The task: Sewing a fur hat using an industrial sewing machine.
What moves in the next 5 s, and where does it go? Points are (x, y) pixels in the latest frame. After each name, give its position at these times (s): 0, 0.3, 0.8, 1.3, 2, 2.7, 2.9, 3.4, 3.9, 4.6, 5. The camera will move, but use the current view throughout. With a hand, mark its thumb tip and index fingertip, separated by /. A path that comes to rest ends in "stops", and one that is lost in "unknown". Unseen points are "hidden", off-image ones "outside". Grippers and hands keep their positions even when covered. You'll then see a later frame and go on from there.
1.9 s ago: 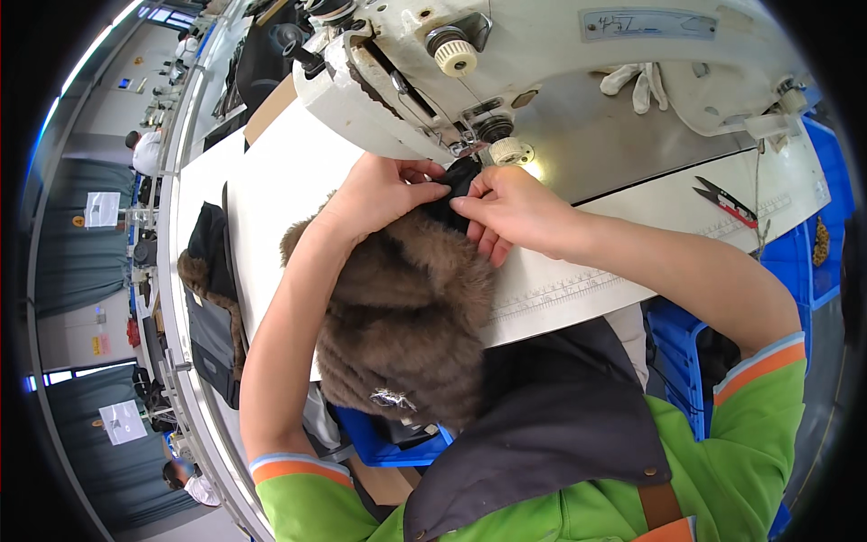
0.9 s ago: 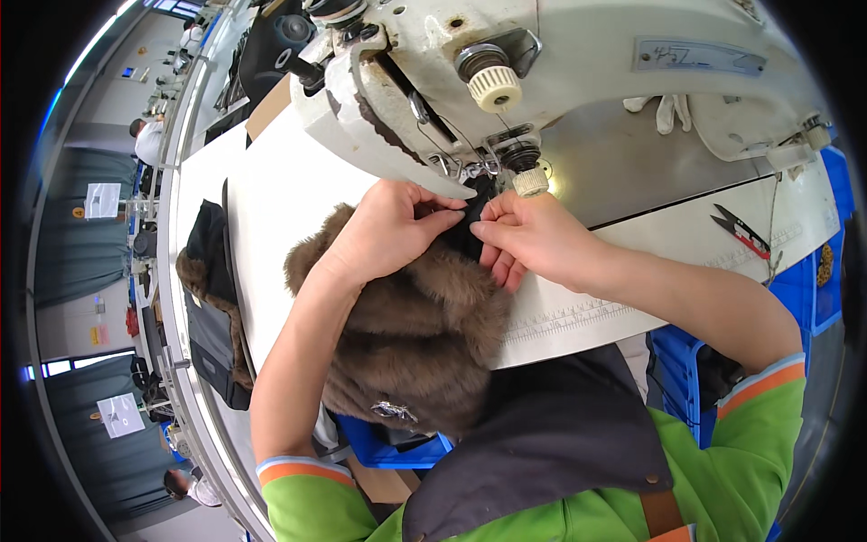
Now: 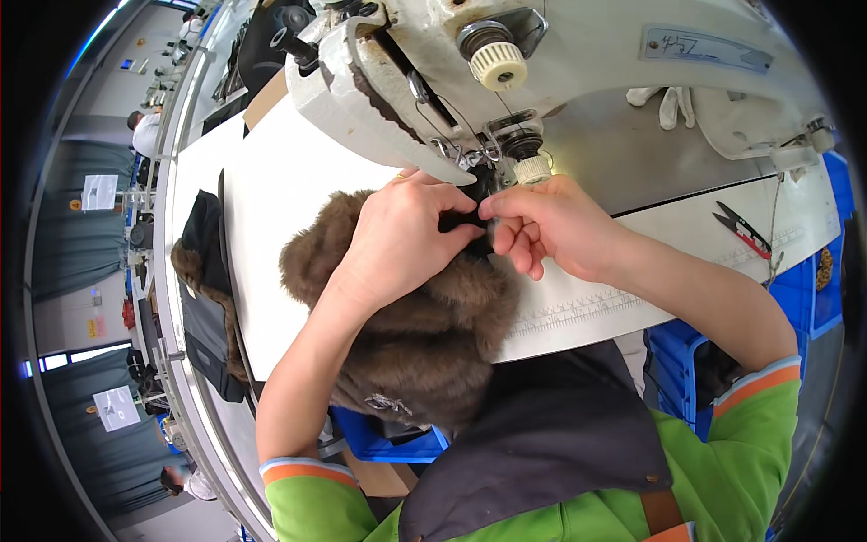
brown fur hat with black lining and metal badge: (406, 314) (410, 313) (410, 312) (409, 314) (402, 310) (404, 308) (402, 308) (413, 301) (412, 302) (416, 293) (419, 298)
left hand: (467, 226)/(467, 210) (473, 221)/(468, 207) (471, 212)/(466, 201) (471, 206)/(459, 196) (473, 219)/(464, 211) (480, 216)/(476, 209) (479, 217)/(475, 211) (506, 248)/(511, 206) (484, 219)/(472, 193) (467, 206)/(444, 214) (495, 216)/(499, 205)
right hand: (496, 205)/(493, 228) (500, 212)/(491, 232) (510, 227)/(495, 198) (491, 250)/(469, 212) (539, 215)/(522, 205) (512, 200)/(504, 191) (513, 205)/(516, 198) (539, 229)/(549, 217) (539, 210)/(543, 206) (532, 225)/(522, 219) (539, 237)/(528, 226)

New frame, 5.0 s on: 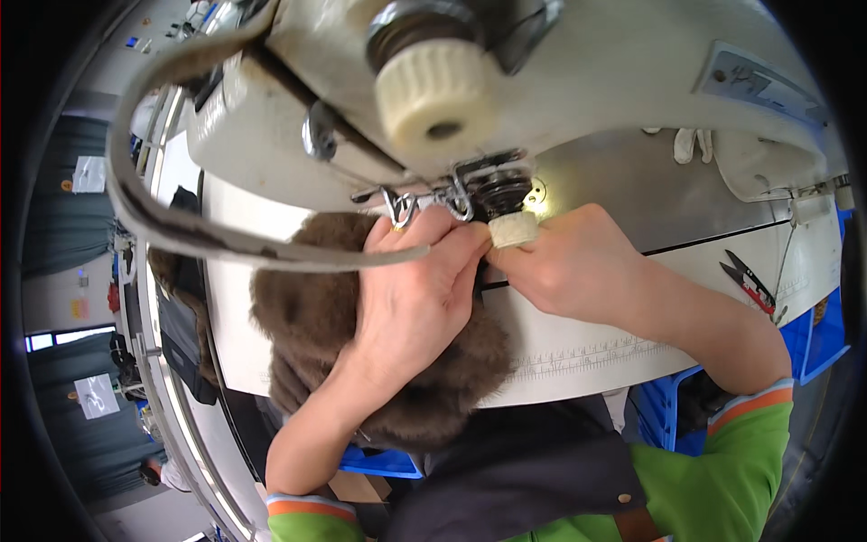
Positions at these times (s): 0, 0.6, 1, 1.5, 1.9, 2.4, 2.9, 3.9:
left hand: (475, 248)/(480, 235) (472, 260)/(484, 246) (451, 260)/(468, 250) (440, 239)/(444, 224) (434, 248)/(443, 234) (442, 238)/(449, 225) (442, 228)/(446, 215) (451, 245)/(433, 212)
right hand: (523, 271)/(512, 258) (524, 281)/(505, 257) (521, 277)/(502, 251) (515, 274)/(498, 243) (511, 282)/(493, 250) (510, 276)/(497, 254) (505, 253)/(479, 224) (516, 237)/(490, 219)

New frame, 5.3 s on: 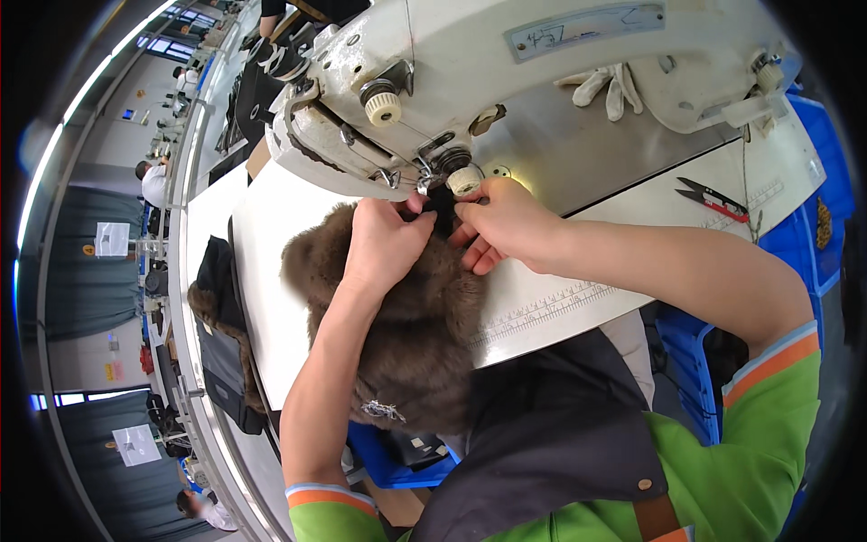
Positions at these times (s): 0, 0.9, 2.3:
left hand: (430, 216)/(415, 214) (449, 222)/(440, 215) (415, 221)/(420, 198)
right hand: (457, 209)/(458, 207) (472, 213)/(475, 231) (497, 235)/(493, 229)

